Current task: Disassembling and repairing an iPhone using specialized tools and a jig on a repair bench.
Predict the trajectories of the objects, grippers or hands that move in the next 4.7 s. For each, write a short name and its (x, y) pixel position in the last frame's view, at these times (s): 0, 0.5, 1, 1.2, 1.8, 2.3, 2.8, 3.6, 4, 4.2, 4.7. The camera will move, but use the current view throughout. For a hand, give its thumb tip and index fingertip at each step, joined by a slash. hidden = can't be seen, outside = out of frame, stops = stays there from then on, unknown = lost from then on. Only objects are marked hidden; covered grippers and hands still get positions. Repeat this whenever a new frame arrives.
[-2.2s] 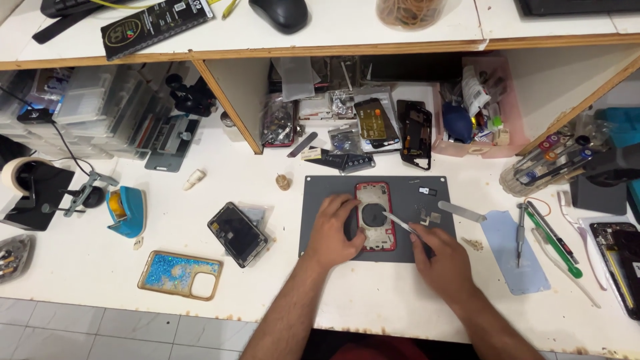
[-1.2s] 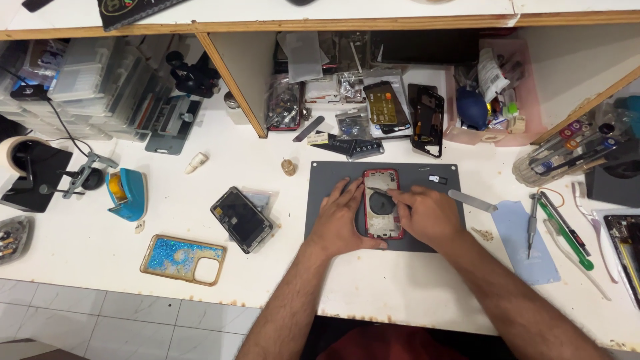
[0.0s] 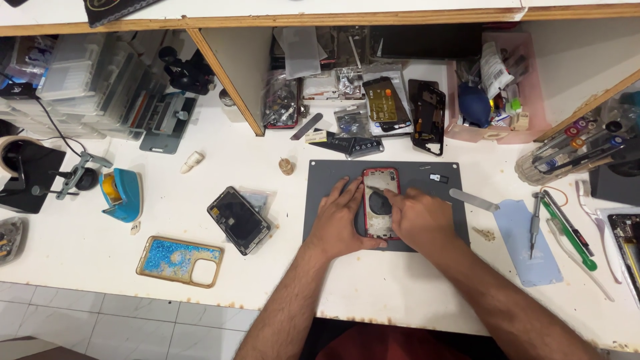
metal scalpel knife: (382, 191) (381, 190) (382, 189) (381, 189) (384, 186) (385, 186) (403, 192) (397, 193) stops
right hand: (399, 206)/(389, 196) (399, 204)/(389, 194) (399, 201)/(390, 192) (399, 202)/(389, 194) (400, 198)/(391, 190) (401, 196)/(393, 189) (412, 195)/(411, 189) (406, 197)/(402, 191) stops

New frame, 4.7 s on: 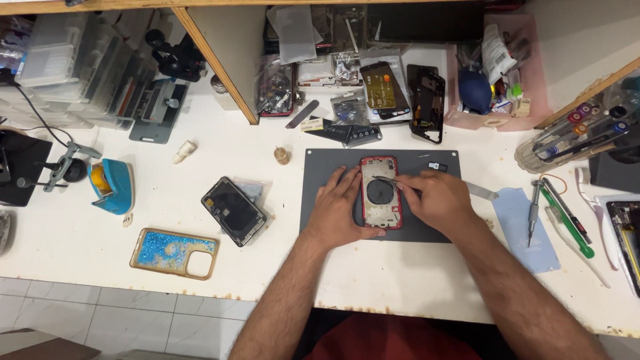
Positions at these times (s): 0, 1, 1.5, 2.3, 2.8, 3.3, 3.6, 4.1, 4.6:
metal scalpel knife: (394, 180) (396, 171) (463, 198) (506, 240) (509, 240) (519, 246) (513, 221) (509, 229) (537, 224)
right hand: (404, 184)/(401, 178) (402, 176)/(400, 168) (472, 210)/(469, 196) (520, 254)/(517, 249) (518, 246)/(513, 246) (532, 256)/(530, 252) (528, 238)/(522, 234) (523, 242)/(516, 237) (545, 226)/(542, 220)

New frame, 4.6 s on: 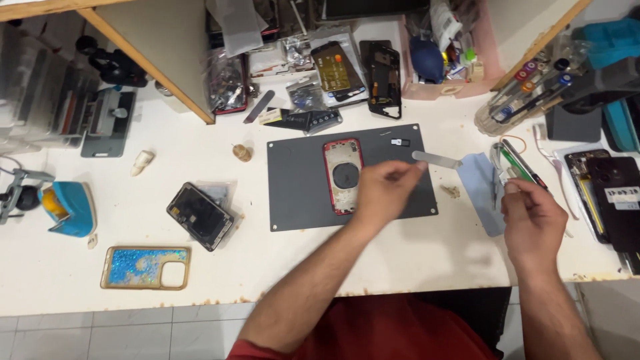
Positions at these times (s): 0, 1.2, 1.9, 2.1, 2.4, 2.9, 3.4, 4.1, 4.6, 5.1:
metal scalpel knife: (503, 187) (366, 171) (368, 170) (369, 170) (378, 166) (362, 165) (357, 161) (362, 165) (362, 172) (363, 165)
left hand: (423, 164)/(420, 178) (333, 174)/(330, 173) (336, 174)/(333, 169) (336, 172)/(332, 166) (337, 175)/(332, 169) (331, 172)/(330, 152) stops
right hand: (510, 188)/(507, 183) (371, 181)/(375, 179) (372, 181)/(377, 174) (372, 180)/(377, 175) (370, 180)/(379, 165) (370, 166)/(368, 161) (367, 164)/(364, 159) (369, 166)/(367, 160) (371, 172)/(370, 168) (370, 169)/(369, 162)

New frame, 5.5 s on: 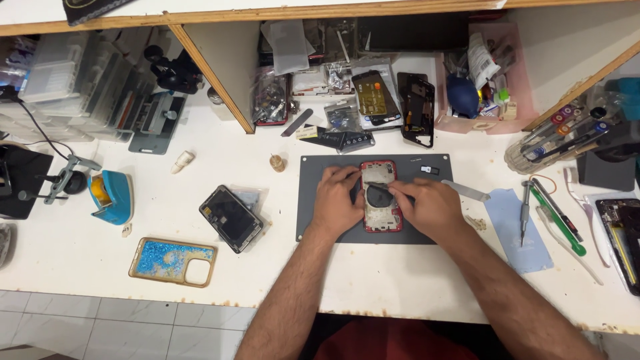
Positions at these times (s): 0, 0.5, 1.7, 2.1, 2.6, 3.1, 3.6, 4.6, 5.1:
red iPhone housing: (380, 196) (380, 195) (381, 196) (380, 196) (380, 196) (381, 197) (380, 185) (375, 181) (378, 186)
metal scalpel knife: (386, 186) (387, 185) (389, 191) (393, 184) (393, 181) (407, 175) (424, 166) (407, 173) (406, 174)
left hand: (364, 193)/(362, 173) (363, 194)/(361, 173) (362, 194)/(361, 174) (362, 195)/(361, 174) (362, 194)/(361, 174) (367, 195)/(355, 177) (398, 196)/(365, 191) (374, 190)/(378, 171) (364, 196)/(369, 174)
right hand: (395, 191)/(393, 185) (395, 189)/(393, 185) (397, 195)/(398, 188) (401, 189)/(402, 183) (401, 187)/(403, 182) (414, 180)/(415, 173) (426, 168)/(429, 164) (387, 203)/(408, 200) (388, 207)/(403, 201)

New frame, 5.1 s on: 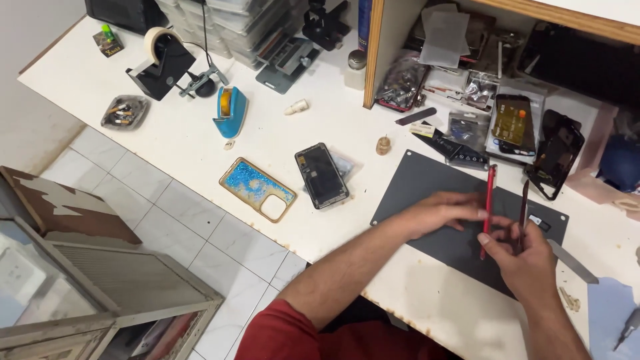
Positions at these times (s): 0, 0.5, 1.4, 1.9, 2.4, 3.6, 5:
red iPhone housing: (488, 210) (485, 212) (483, 214) (483, 213) (516, 206) (494, 232) (475, 226)
metal scalpel knife: (523, 212) (520, 212) (518, 215) (517, 212) (556, 217) (550, 230) (575, 226)
gray metal phone clamp jig: (288, 63) (292, 62) (293, 63) (289, 67) (372, 120) (469, 246) (467, 247)
left hand: (483, 213)/(481, 195) (259, 50)/(265, 58) (264, 62)/(270, 60) (257, 50)/(257, 53) (348, 95)/(353, 93) (452, 192)/(446, 207) (436, 204)/(435, 200)
right hand: (484, 236)/(504, 238) (483, 238)/(513, 244) (482, 243)/(514, 248) (474, 240)/(505, 242) (525, 237)/(543, 247) (500, 273)/(544, 258) (516, 239)/(549, 249)

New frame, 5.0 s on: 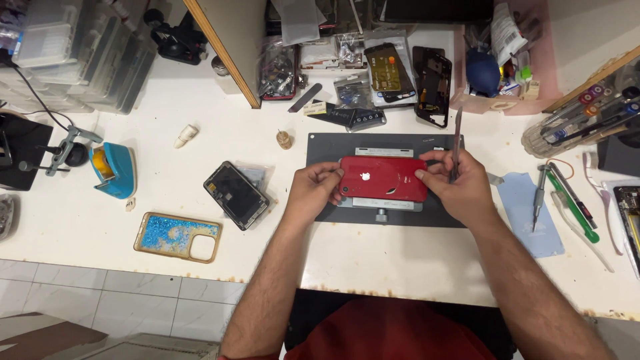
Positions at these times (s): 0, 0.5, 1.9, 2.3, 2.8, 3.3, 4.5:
metal scalpel knife: (457, 143) (417, 224) (381, 222) (383, 221) (377, 219) (383, 224) (390, 230)
left hand: (341, 174)/(342, 169) (349, 176)/(350, 176) (365, 199)/(361, 192) (365, 199)/(361, 191) (364, 200)/(362, 191) (364, 202)/(340, 152) (357, 203)/(354, 180)
right hand: (420, 175)/(447, 172) (397, 224)/(409, 229) (380, 220)/(389, 237) (380, 220)/(391, 233) (376, 221)/(390, 230) (378, 220)/(389, 232) (373, 224)/(391, 219)

